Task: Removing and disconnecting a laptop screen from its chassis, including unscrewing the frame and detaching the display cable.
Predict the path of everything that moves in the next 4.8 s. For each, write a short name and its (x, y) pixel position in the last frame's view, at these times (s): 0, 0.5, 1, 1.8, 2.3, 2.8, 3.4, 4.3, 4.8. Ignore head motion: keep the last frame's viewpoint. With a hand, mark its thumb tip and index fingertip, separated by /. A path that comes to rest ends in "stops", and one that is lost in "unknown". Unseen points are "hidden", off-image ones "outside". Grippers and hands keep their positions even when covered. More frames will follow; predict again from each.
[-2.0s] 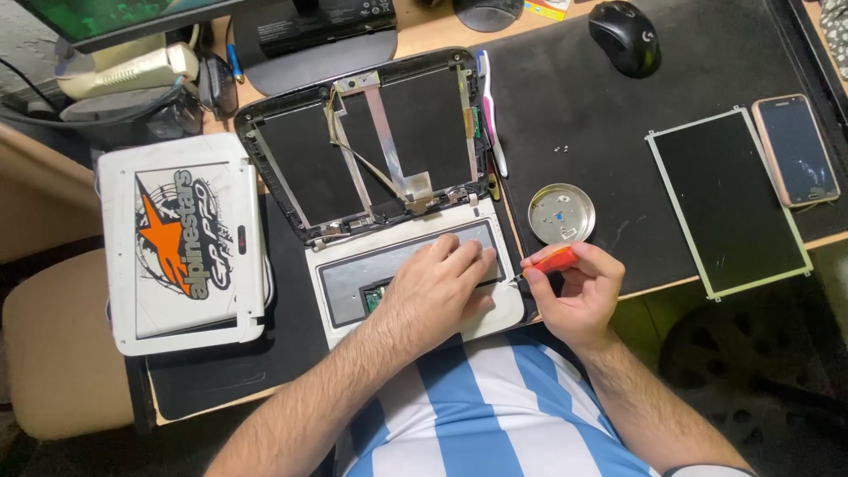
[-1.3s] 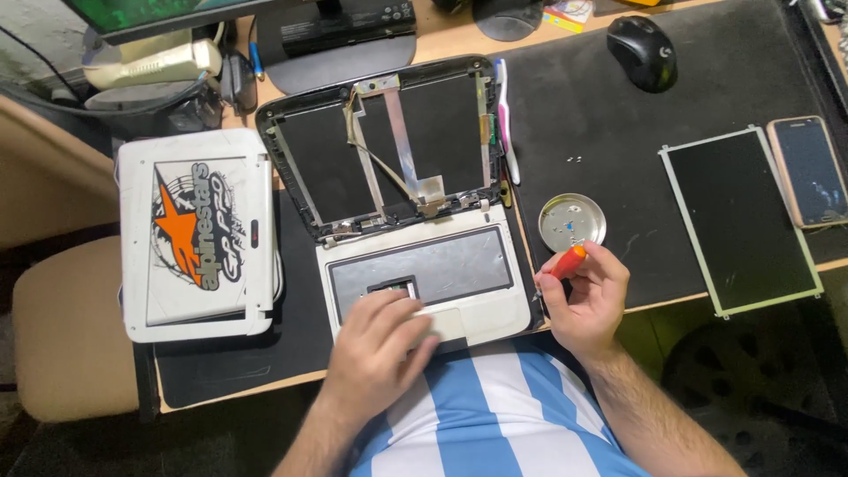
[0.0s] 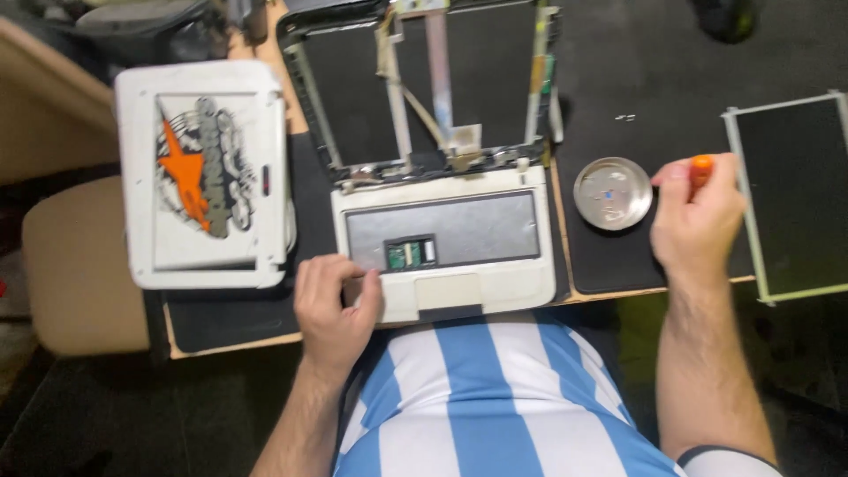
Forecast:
orange screwdriver: (700, 170) (695, 174) (698, 175) (730, 192) (595, 268) (598, 283) (568, 284) (583, 274) (569, 301)
open white laptop chassis: (437, 172) (434, 174) (435, 171) (436, 176) (435, 174) (439, 177) (440, 174) (433, 185) (434, 189)
left hand: (369, 268)/(360, 277) (382, 252)/(360, 242) (381, 256)/(373, 237) (366, 268)/(350, 253) (350, 295)/(353, 275) (337, 306)/(349, 293) (327, 331)/(313, 322) (351, 314)/(339, 306) (344, 319)/(336, 307)
right hand: (683, 165)/(684, 169) (685, 165)/(688, 172) (683, 167)/(684, 172) (704, 173)/(703, 186) (549, 256)/(582, 270) (565, 249)/(583, 283) (562, 251)/(562, 248) (534, 295)/(577, 292) (538, 333)/(569, 299)

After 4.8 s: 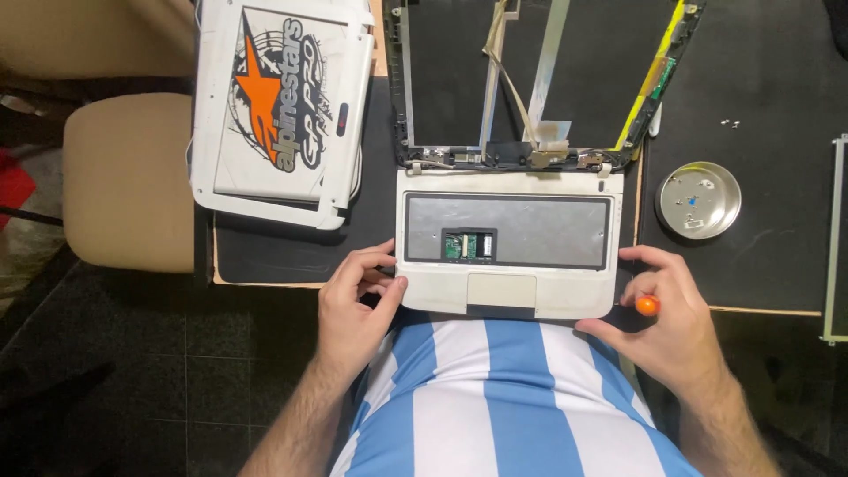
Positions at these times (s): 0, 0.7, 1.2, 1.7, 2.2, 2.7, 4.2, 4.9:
orange screwdriver: (647, 305) (671, 289) (808, 139) (799, 154) stops
open white laptop chassis: (510, 166) (512, 165) (512, 170) (521, 167) (520, 164) (510, 201) (523, 300) (510, 303)
left hand: (400, 279)/(395, 266) (410, 253)/(401, 235) (416, 245)/(409, 235) (425, 226)/(410, 200) (421, 153)/(402, 106) (372, 199)/(379, 151) (404, 263)/(411, 236) (417, 242)/(419, 217)
right hand: (587, 331)/(630, 303) (604, 319)/(648, 301) (791, 159)/(810, 140) (758, 178)/(755, 156) (622, 214)/(675, 141) (713, 291)/(723, 157) (702, 315)/(656, 249) (800, 294)/outside

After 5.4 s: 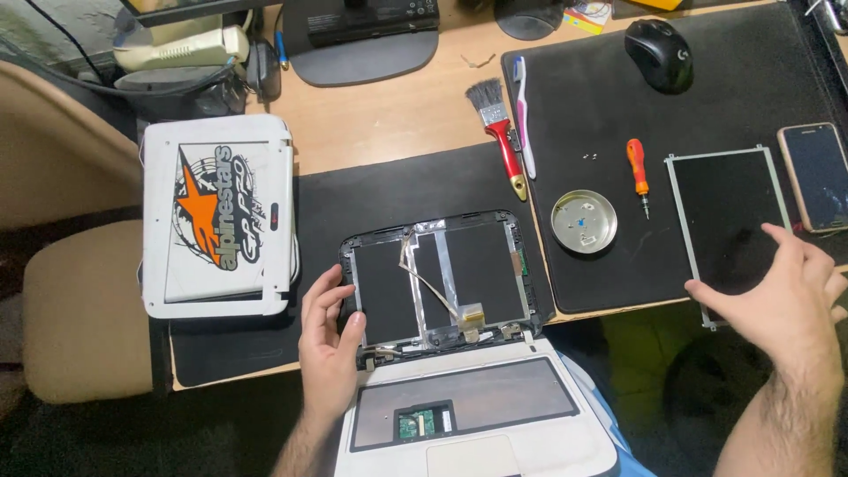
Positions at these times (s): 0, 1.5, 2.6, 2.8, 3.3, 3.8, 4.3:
open white laptop chassis: (450, 347) (456, 382) (463, 402) (451, 371) (449, 337) (447, 342) (449, 346)
LCD screen panel: (733, 228) (453, 293) (464, 322) (455, 298) (453, 280) (450, 286) (454, 296)
left hand: (359, 313)/(356, 291) (362, 332)/(377, 300) (368, 353)/(377, 322) (361, 332)/(353, 283) (368, 315)/(366, 278) (371, 325)/(371, 298) (377, 337)/(379, 311)
right hand: (690, 287)/(776, 227) (547, 305)/(533, 269) (569, 326)/(544, 317) (555, 304)/(572, 335) (544, 284)/(520, 258) (536, 288)/(507, 267) (545, 298)/(509, 281)

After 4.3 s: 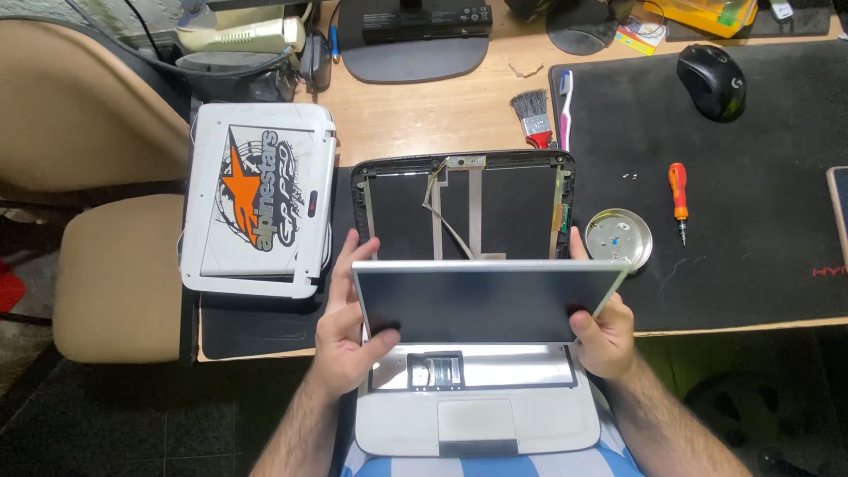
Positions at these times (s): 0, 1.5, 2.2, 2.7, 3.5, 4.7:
open white laptop chassis: (470, 351) (445, 274) stops
LCD screen panel: (482, 302) (472, 366) (460, 366) (454, 368) (447, 359) (446, 356)
display ribbon cable: (448, 228) (448, 228) (448, 228) (438, 247) (408, 239) (414, 243)
left hand: (403, 334)/(406, 308) (463, 449)/(482, 320) (454, 449)/(462, 328) (451, 447)/(462, 342) (445, 435)/(452, 332) (449, 430)/(451, 328)
right hand: (575, 314)/(538, 293) (527, 353)/(526, 346) (534, 278)/(518, 233) (487, 312)/(492, 298) (471, 298)/(468, 289) (466, 291)/(477, 284)

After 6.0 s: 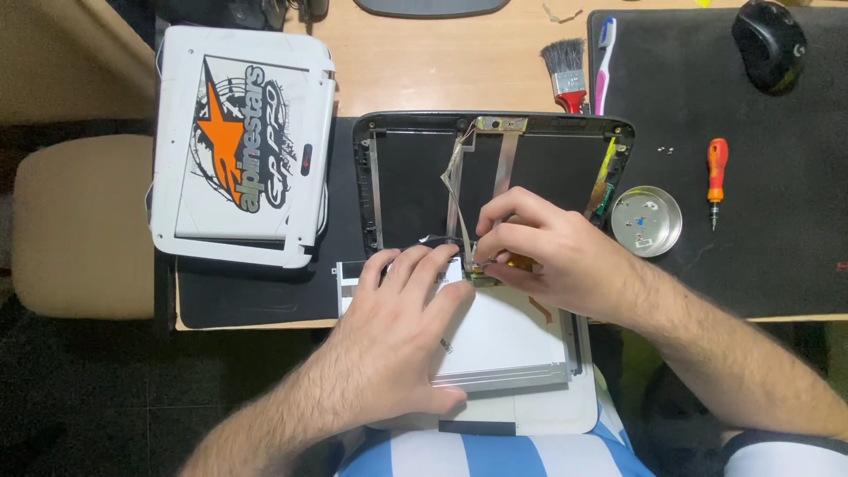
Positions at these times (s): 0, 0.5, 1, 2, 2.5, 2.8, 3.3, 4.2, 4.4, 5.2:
right hand: (492, 267)/(484, 260) (493, 269)/(484, 257) (491, 274)/(478, 252) (495, 278)/(473, 255) (493, 271)/(474, 245) (493, 273)/(473, 244) (502, 280)/(479, 251) (506, 272)/(481, 248) (508, 276)/(485, 253) (499, 279)/(492, 259)

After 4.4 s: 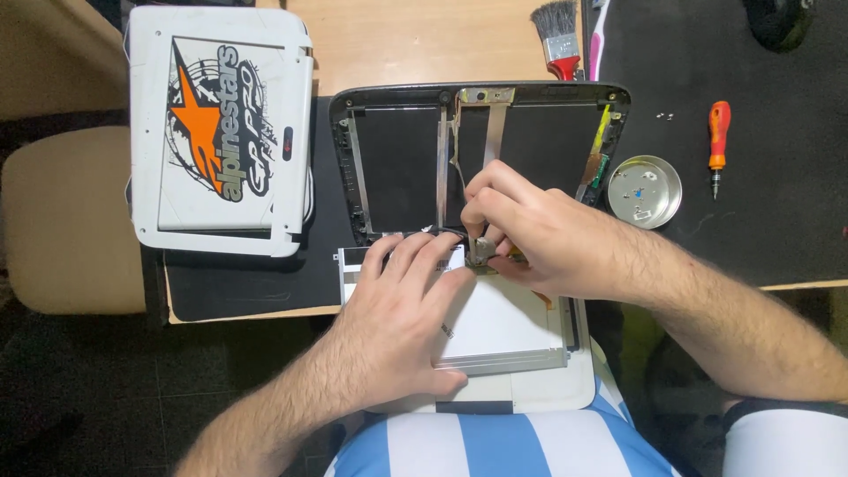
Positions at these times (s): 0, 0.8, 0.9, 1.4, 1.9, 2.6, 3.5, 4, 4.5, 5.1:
right hand: (503, 256)/(478, 234) (493, 261)/(484, 240) (497, 257)/(485, 238) (499, 257)/(481, 240) (486, 264)/(476, 240) (488, 263)/(476, 246) (490, 261)/(482, 251) (492, 262)/(484, 249) (490, 261)/(487, 250) (491, 261)/(483, 243)

